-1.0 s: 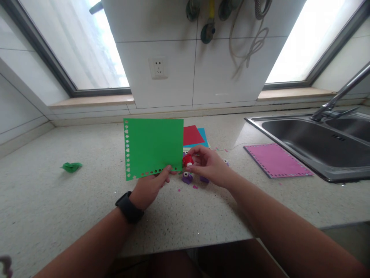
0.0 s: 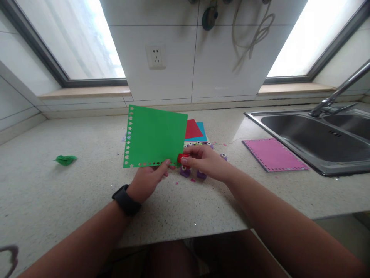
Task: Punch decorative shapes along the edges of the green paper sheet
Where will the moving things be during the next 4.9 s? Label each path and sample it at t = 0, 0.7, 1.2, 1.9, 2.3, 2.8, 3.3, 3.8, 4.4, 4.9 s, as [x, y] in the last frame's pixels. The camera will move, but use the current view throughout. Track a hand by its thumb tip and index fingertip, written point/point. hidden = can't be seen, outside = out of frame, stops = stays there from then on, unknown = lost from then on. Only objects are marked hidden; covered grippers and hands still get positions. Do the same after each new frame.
red craft punch: [183, 159] [180, 161] [179, 162] [178, 163] [178, 163] [177, 163] [178, 164] [179, 167] [178, 165] [186, 156]
right hand: [179, 163]/[178, 162] [177, 160]/[181, 168] [176, 161]/[181, 168] [175, 162]/[182, 169] [174, 162]/[181, 169] [175, 163]/[181, 169] [175, 164]/[180, 169] [175, 168]/[182, 171] [176, 165]/[180, 168] [184, 156]/[185, 159]

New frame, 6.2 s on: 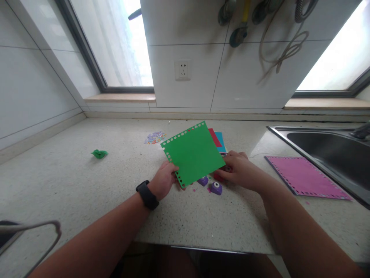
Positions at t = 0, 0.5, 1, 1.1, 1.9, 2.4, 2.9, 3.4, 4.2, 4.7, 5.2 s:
green paper sheet: [193, 152] [197, 157] [203, 145] [204, 145] [204, 146] [204, 146] [203, 146] [200, 144] [198, 146] [197, 149] [190, 145]
left hand: [180, 167]/[185, 163] [181, 167]/[184, 164] [184, 162]/[187, 165] [183, 160]/[186, 165] [187, 162]/[185, 171] [188, 164]/[185, 173] [187, 164]/[185, 173] [189, 163]/[185, 171] [185, 159]/[186, 166] [188, 163]/[188, 163] [189, 162]/[186, 157]
right hand: [217, 171]/[219, 174] [217, 156]/[217, 159] [224, 147]/[223, 151] [225, 147]/[224, 151] [224, 148]/[223, 150] [224, 147]/[223, 150] [223, 147]/[222, 150] [227, 144]/[222, 144] [224, 151]/[223, 144] [226, 155]/[223, 145] [220, 160]/[220, 159]

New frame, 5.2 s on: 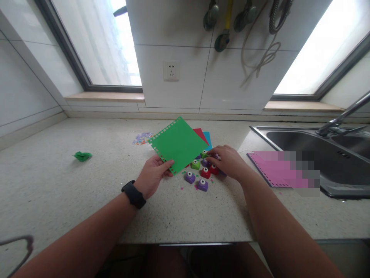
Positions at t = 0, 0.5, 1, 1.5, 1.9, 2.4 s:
green paper sheet: [177, 144] [171, 153] [178, 149] [177, 145] [167, 140] [163, 144]
purple craft punch: hidden hidden [212, 149] [220, 142] [208, 148] [200, 156]
right hand: [207, 158]/[207, 157] [204, 162]/[207, 163] [211, 145]/[212, 147] [216, 145]/[218, 136] [205, 155]/[206, 145] [195, 165]/[199, 154]

